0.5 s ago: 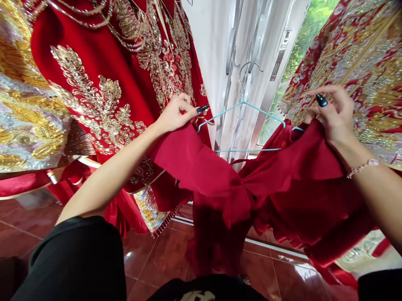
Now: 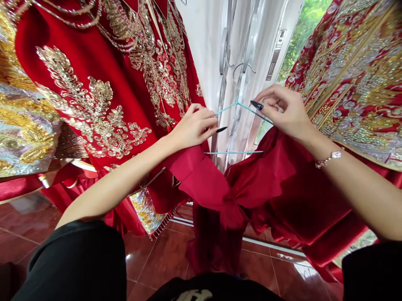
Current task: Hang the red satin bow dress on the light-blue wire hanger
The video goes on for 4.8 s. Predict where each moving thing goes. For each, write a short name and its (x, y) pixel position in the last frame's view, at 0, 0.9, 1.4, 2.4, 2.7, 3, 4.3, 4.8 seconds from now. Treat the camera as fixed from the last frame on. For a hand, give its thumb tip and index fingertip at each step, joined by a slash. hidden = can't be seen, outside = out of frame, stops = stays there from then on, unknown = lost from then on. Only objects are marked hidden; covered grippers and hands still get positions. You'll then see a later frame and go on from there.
red satin bow dress: (225, 194) (221, 196) (223, 194) (222, 196) (219, 195) (221, 195) (220, 192) (215, 222)
light-blue wire hanger: (236, 134) (236, 134) (236, 134) (235, 134) (236, 135) (235, 133) (218, 128) (218, 128)
left hand: (217, 130)/(214, 133) (195, 138)/(211, 121) (193, 135)/(209, 121) (195, 140)/(210, 121) (194, 141)/(209, 120) (195, 141)/(209, 120) (161, 131)/(164, 128) (156, 196)/(162, 201)

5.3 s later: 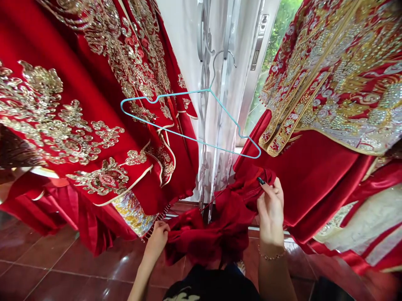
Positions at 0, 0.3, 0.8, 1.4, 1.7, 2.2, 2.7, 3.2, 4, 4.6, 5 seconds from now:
red satin bow dress: (215, 230) (217, 233) (219, 233) (214, 239) (212, 238) (211, 235) (213, 234) (219, 227) (205, 219) (202, 211) (197, 214)
light-blue wire hanger: (200, 121) (200, 121) (200, 121) (200, 121) (200, 121) (200, 121) (200, 121) (200, 121) (194, 119) (225, 128) (225, 125)
left hand: (164, 230)/(169, 233) (177, 223)/(178, 225) (181, 216)/(180, 215) (179, 226)/(176, 224) (164, 226)/(162, 224) (156, 224)/(155, 222) (161, 225)/(159, 222) (164, 226)/(171, 214) (161, 227)/(164, 213) (132, 186)/(142, 176) (120, 143)/(137, 141)

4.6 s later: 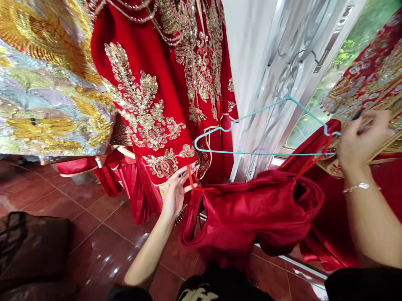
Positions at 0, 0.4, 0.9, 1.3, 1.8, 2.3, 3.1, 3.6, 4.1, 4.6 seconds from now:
red satin bow dress: (242, 216) (243, 217) (245, 215) (253, 214) (255, 212) (253, 212) (258, 201) (261, 198) (264, 201) (253, 200)
light-blue wire hanger: (276, 134) (277, 130) (277, 130) (285, 134) (289, 132) (289, 132) (289, 132) (289, 132) (289, 132) (284, 134)
left hand: (186, 175)/(192, 168) (186, 136)/(196, 136) (216, 115)/(223, 123) (204, 127)/(208, 130) (219, 220)/(208, 221) (190, 192)/(190, 195) (197, 145)/(187, 144) (219, 124)/(213, 125) (229, 125)/(222, 125) (229, 134)/(235, 122)
right hand: (345, 123)/(350, 116) (357, 128)/(362, 119) (352, 128)/(355, 122) (360, 146)/(367, 135) (322, 205)/(321, 198) (324, 211)/(321, 206) (376, 176)/outside (391, 154)/outside unknown

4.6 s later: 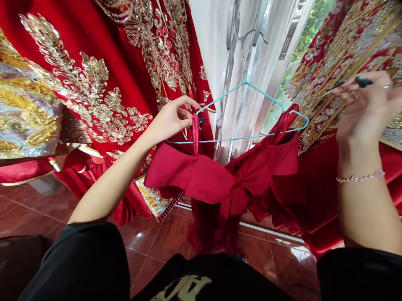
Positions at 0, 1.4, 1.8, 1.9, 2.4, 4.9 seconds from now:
red satin bow dress: (223, 184) (229, 181) (229, 175) (230, 175) (226, 181) (219, 210)
left hand: (195, 122)/(200, 111) (182, 98)/(165, 120) (216, 75)/(198, 100) (232, 98)/(224, 107) (205, 129)/(211, 98) unknown
right hand: (349, 93)/(384, 63) (351, 83)/(352, 93) unknown

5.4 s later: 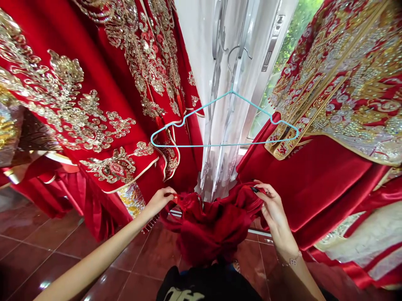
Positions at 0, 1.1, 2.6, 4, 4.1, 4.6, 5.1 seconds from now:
red satin bow dress: (212, 224) (213, 234) (232, 218) (221, 205) (219, 207) (205, 208) (204, 205)
light-blue wire hanger: (229, 125) (229, 125) (229, 125) (220, 127) (219, 125) (230, 126) (232, 125)
left hand: (174, 198)/(177, 198) (229, 215)/(223, 212) (157, 206)/(157, 194) (164, 206)/(126, 189) (162, 203)/(122, 183) (143, 149)/(100, 103) (159, 119)/(147, 83)
right hand: (255, 191)/(257, 188) (237, 210)/(241, 210) unknown

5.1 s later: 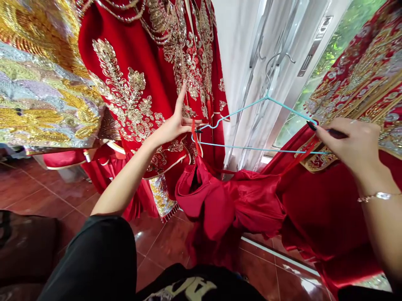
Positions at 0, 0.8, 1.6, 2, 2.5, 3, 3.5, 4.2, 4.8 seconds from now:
red satin bow dress: (226, 205) (233, 210) (236, 214) (234, 208) (231, 204) (237, 194) (251, 196) (246, 194) (236, 195)
left hand: (193, 121)/(187, 90) (187, 120)/(190, 111) (192, 204)/(196, 200) (178, 174)/(179, 168) (172, 168)/(165, 167) (189, 127)/(177, 114) (213, 132)/(217, 123) (208, 133)/(213, 128) (209, 139)/(211, 128)
right hand: (314, 128)/(322, 137) (313, 148)/(319, 133) (290, 199)/(294, 195) (306, 199)/(307, 188) (292, 195)/(335, 184) (326, 165)/outside (326, 153)/(391, 102) (307, 151)/(315, 111) (299, 136)/(299, 136)

